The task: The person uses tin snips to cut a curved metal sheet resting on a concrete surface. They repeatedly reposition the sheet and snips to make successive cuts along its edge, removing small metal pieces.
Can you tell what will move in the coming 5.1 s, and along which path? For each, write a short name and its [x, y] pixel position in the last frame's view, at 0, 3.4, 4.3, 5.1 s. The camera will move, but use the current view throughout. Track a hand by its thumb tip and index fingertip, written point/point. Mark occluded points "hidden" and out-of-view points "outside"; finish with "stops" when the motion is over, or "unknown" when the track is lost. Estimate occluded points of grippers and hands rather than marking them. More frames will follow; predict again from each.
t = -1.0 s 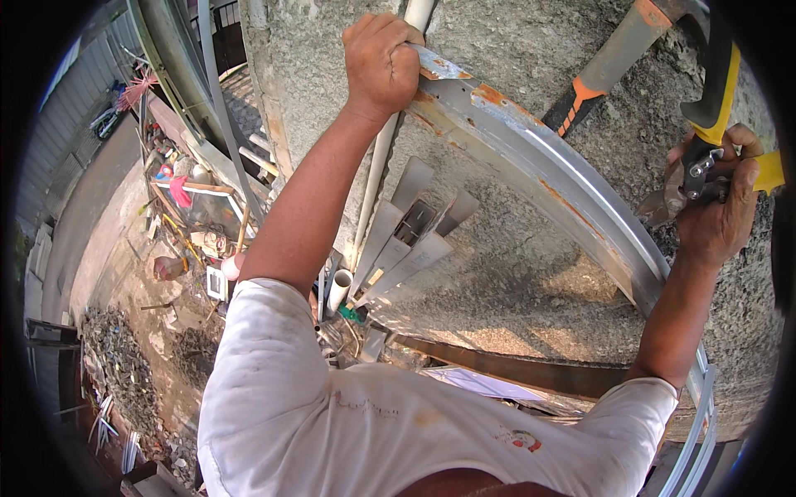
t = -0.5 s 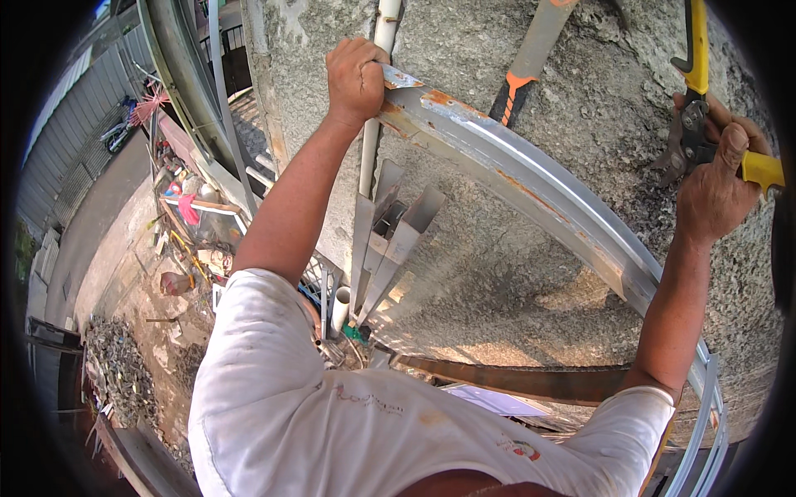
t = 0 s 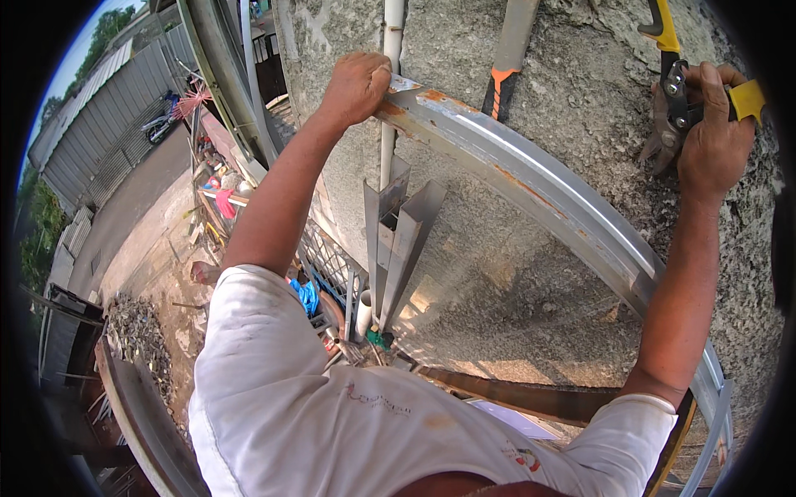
yellow-handled tin snips: [678, 97] [690, 122] [697, 123] [373, 300]
left hand: [384, 71]/[383, 76] [376, 77]/[384, 76] [384, 74]/[394, 75] [320, 253]/[344, 216]
right hand: [701, 80]/[698, 55] [713, 105]/[696, 73] [722, 119]/[706, 90] [368, 287]/[385, 282]

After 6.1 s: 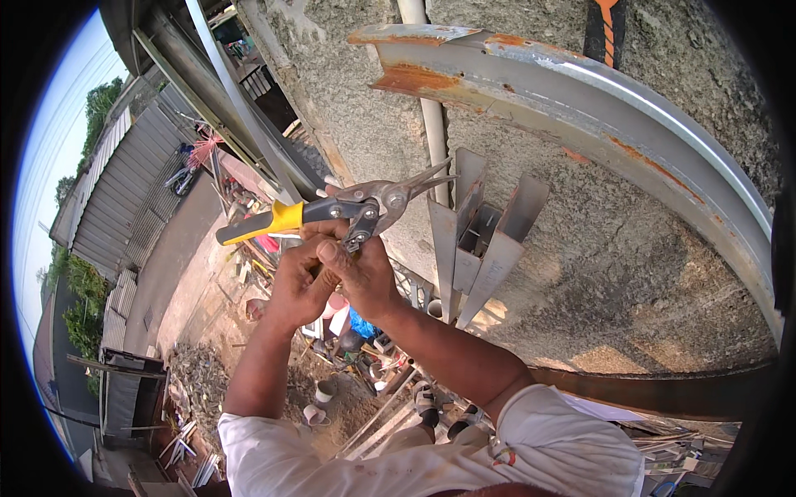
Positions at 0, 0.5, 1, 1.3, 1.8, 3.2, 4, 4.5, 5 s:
yellow-handled tin snips: [357, 215] [341, 141] [354, 118] [355, 112] [354, 108] [358, 139] [360, 117] [358, 120] [360, 125]
left hand: [343, 266]/[343, 256] [312, 196]/[321, 196] [309, 178]/[285, 134] [280, 199]/[267, 78] [273, 168]/[290, 65] [296, 178]/[281, 133] [304, 161]/[288, 87] [283, 160]/[284, 88] [282, 164]/[282, 107]
right hand: [318, 260]/[313, 223] [305, 164]/[283, 169] [327, 127]/[295, 114] [313, 126]/[309, 97] [315, 121]/[318, 82] [311, 155]/[311, 128] [290, 155]/[318, 91] [288, 166]/[300, 90] [279, 167]/[305, 88]

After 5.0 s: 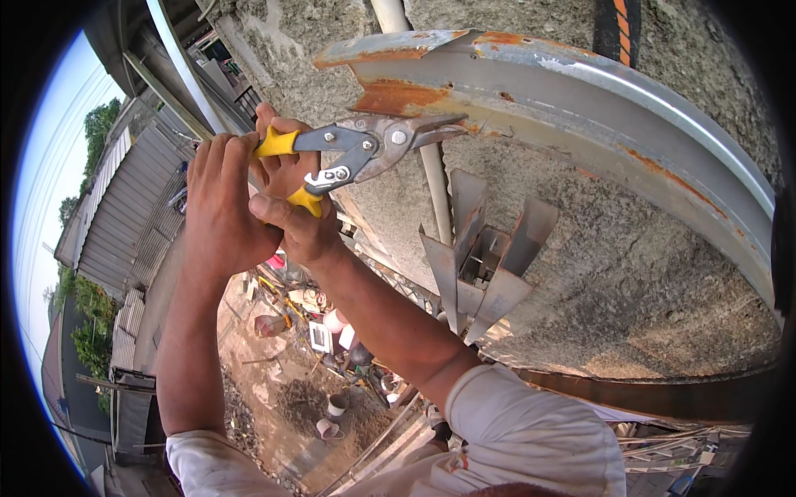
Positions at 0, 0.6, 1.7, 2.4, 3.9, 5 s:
left hand: [266, 196]/[258, 136] [276, 206]/[261, 142] [280, 190]/[273, 123] [268, 204]/[255, 118] [268, 217]/[265, 111] [259, 186]/[277, 89]
right hand: [258, 204]/[281, 113] [273, 215]/[282, 125] [271, 195]/[274, 112] [272, 207]/[263, 116] [264, 231]/[257, 120] [253, 199]/[255, 101]

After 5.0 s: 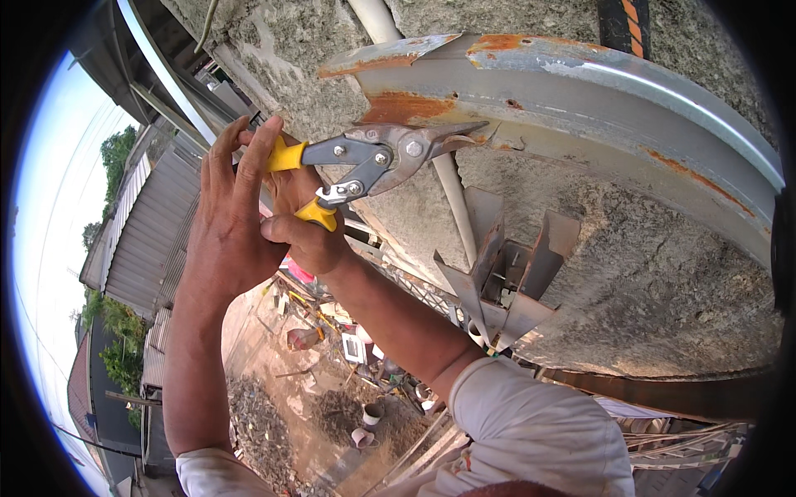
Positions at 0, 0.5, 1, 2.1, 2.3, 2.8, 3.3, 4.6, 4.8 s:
yellow-handled tin snips: [356, 163] [355, 162] [358, 164] [360, 162] [363, 160] [370, 163] [376, 175] stops
left hand: [273, 216]/[275, 120] [249, 175]/[260, 142] [257, 172]/[258, 148] [286, 236]/[280, 142] [285, 221]/[283, 139] [299, 211]/[294, 141] [314, 219]/[296, 153] [335, 291]/[256, 152] [342, 282]/[270, 147]
right hand: [265, 231]/[258, 132] [278, 232]/[268, 133] [296, 245]/[281, 138] [280, 261]/[270, 132] [285, 246]/[271, 128] [285, 242]/[273, 135] [307, 257]/[285, 159] [280, 256]/[263, 164] [283, 251]/[269, 168]

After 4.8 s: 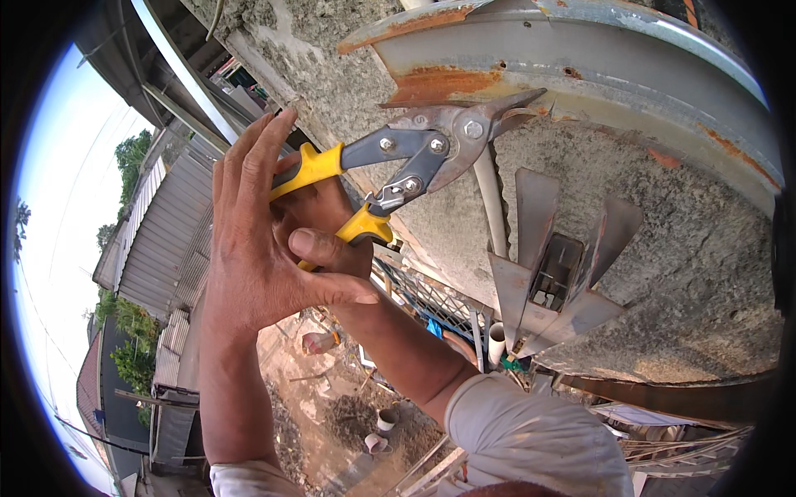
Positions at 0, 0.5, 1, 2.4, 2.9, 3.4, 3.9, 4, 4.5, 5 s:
yellow-handled tin snips: [403, 157] [404, 162] [401, 168] [489, 414] [543, 411] [544, 415] [546, 415] [545, 414] [451, 371] [451, 288]
left hand: [368, 283]/[287, 122] [364, 270]/[284, 159] [338, 240]/[282, 151] [540, 172]/[504, 153] [548, 153]/[538, 163] [530, 151]/[516, 164] [530, 153]/[494, 160] [522, 158]/[489, 164] [411, 340]/[413, 347] [438, 383]/[430, 380]
right hand: [299, 243]/[285, 150] [300, 235]/[289, 201] [302, 236]/[290, 195] [488, 448]/[482, 436] [534, 452]/[527, 446] [534, 456]/[529, 448] [536, 455]/[532, 448] [534, 457]/[529, 449] [439, 457]/[409, 418] [366, 414]/[347, 337]

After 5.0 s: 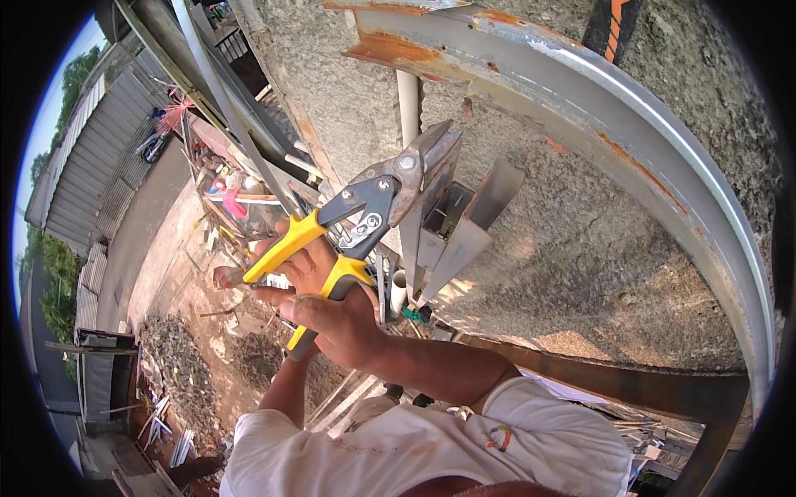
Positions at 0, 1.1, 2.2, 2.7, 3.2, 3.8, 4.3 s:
yellow-handled tin snips: [363, 209] [374, 175] [332, 295] [394, 311] [444, 313] hidden hidden
left hand: [342, 315]/[335, 312] [326, 297]/[326, 284] [329, 330]/[329, 325] [368, 314]/[393, 306] [386, 341]/[409, 280] [314, 1]/outside outside
right hand: [284, 310]/[272, 242] [307, 245]/[286, 204] [342, 356]/[331, 324] [407, 364]/[397, 317] [434, 365]/[431, 319] unknown

